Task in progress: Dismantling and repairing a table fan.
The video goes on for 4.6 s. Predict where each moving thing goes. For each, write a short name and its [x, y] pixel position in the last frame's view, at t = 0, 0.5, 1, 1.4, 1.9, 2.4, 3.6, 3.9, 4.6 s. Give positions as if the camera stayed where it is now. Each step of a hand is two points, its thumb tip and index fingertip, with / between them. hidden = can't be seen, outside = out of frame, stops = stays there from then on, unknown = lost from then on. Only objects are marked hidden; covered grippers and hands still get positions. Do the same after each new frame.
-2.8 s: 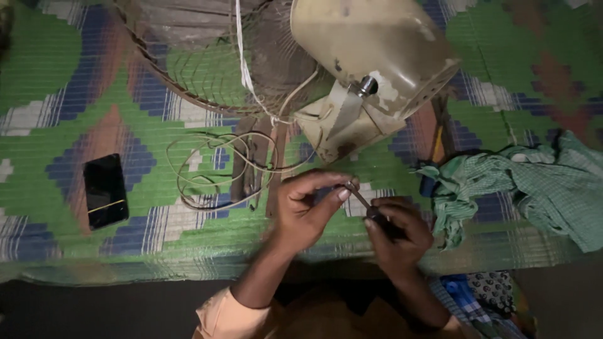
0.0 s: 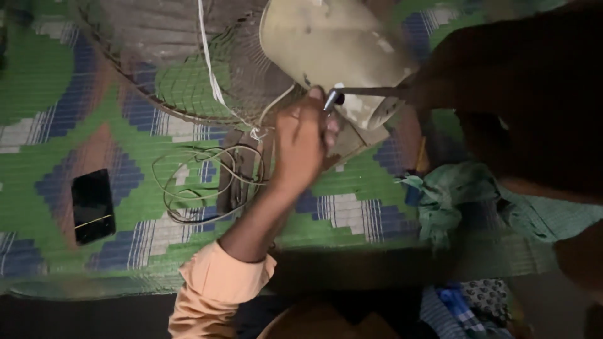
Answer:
table fan with cream motor housing: [287, 57] [287, 57] [287, 57] [303, 51] [302, 59] [307, 56] [295, 51] [295, 50] [297, 56]
black-handled screwdriver: hidden [484, 120] [366, 182] [360, 187] stops
blue and yellow screwdriver: [417, 174] [417, 174] [417, 174] [418, 171] [419, 168] [421, 164] [524, 40] [486, 69] [396, 167]
left hand: [319, 93]/[333, 123] [307, 100]/[321, 129] [360, 158]/[347, 77] [288, 116]/[272, 2] [211, 79]/[138, 12] [208, 81]/[122, 35] [217, 82]/[121, 29] [215, 85]/[116, 37] [198, 83]/[98, 38]

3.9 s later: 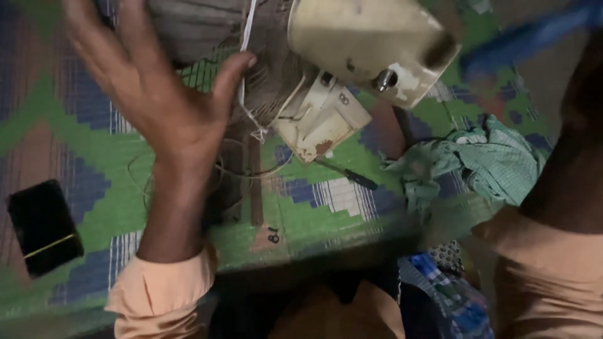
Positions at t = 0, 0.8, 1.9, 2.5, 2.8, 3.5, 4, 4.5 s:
table fan with cream motor housing: [297, 47] [300, 52] [298, 80] stops
blue and yellow screwdriver: [476, 61] [381, 156] [370, 163] stops
curved sickle: hidden hidden hidden hidden hidden [227, 181] [252, 200] [247, 209]
dark flat metal file: [215, 177] [215, 177] [215, 177] [193, 174] stops
coiled pale power cord: [203, 179] [203, 179] [203, 179] [173, 176] [165, 170] stops
left hand: [221, 84]/[131, 29] [199, 82]/[102, 31] [257, 230]/[228, 203] [194, 204]/[185, 191] [239, 205]/[225, 193] [237, 216]/[227, 212] [249, 250]/[253, 252] [220, 270]/[225, 267]
right hand: [577, 114]/[568, 106] [375, 156]/[381, 150] [385, 179]/[389, 171] [391, 179]/[393, 175] [392, 178]/[396, 176] [393, 177]/[396, 175] [387, 177]/[390, 174] [350, 210]/[351, 203]

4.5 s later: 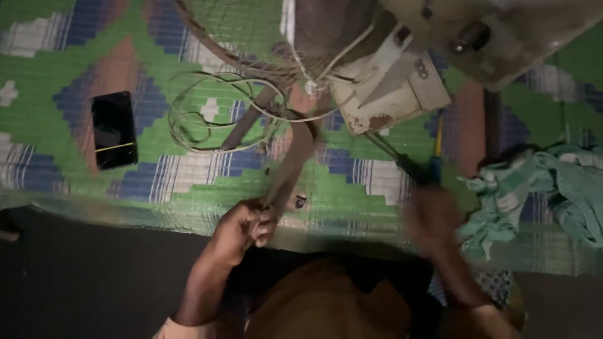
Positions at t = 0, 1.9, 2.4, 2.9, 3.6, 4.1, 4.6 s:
table fan with cream motor housing: [386, 33] hidden outside outside outside outside outside
curved sickle: [294, 165] [596, 69] outside [580, 10] [571, 35] outside outside
right hand: [402, 199]/[406, 191] outside/[585, 142] outside outside outside outside outside

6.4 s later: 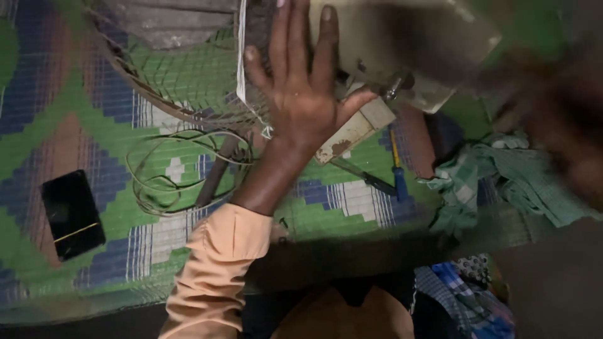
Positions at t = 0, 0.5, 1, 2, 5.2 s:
curved sickle: hidden [432, 82] [435, 92] [427, 92] [407, 97]

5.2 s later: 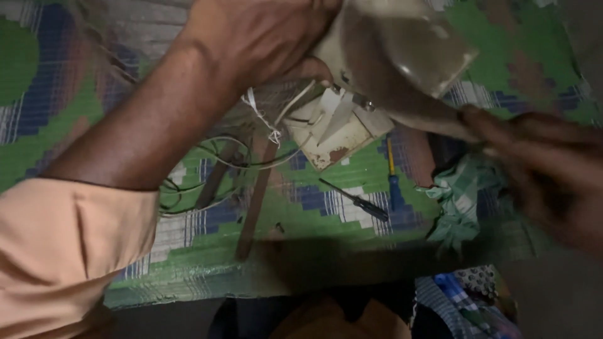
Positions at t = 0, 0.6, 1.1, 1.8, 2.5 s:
curved sickle: [410, 102] [447, 83] [489, 62] [466, 68] [432, 73]
right hand: [510, 171]/[480, 115] [507, 163]/[493, 125] [533, 136]/[518, 97] [499, 156]/[475, 126] [501, 154]/[488, 124]

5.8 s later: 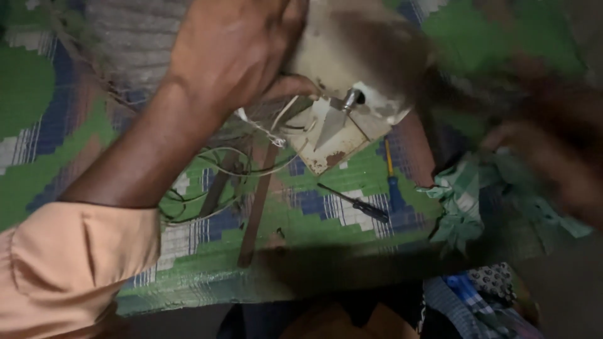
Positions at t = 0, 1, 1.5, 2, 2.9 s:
table fan with cream motor housing: [306, 57] [274, 55] stops
curved sickle: [424, 75] [452, 123] [386, 169] [391, 173] [418, 165]
left hand: [310, 96]/outside [344, 149]/[316, 103] [315, 125]/[321, 115] [321, 134]/[304, 108] [326, 111]/[306, 111]
right hand: [476, 166]/[455, 135] [447, 198]/[455, 172] [388, 216]/[394, 196] [396, 219]/[402, 200] [427, 219]/[435, 194]

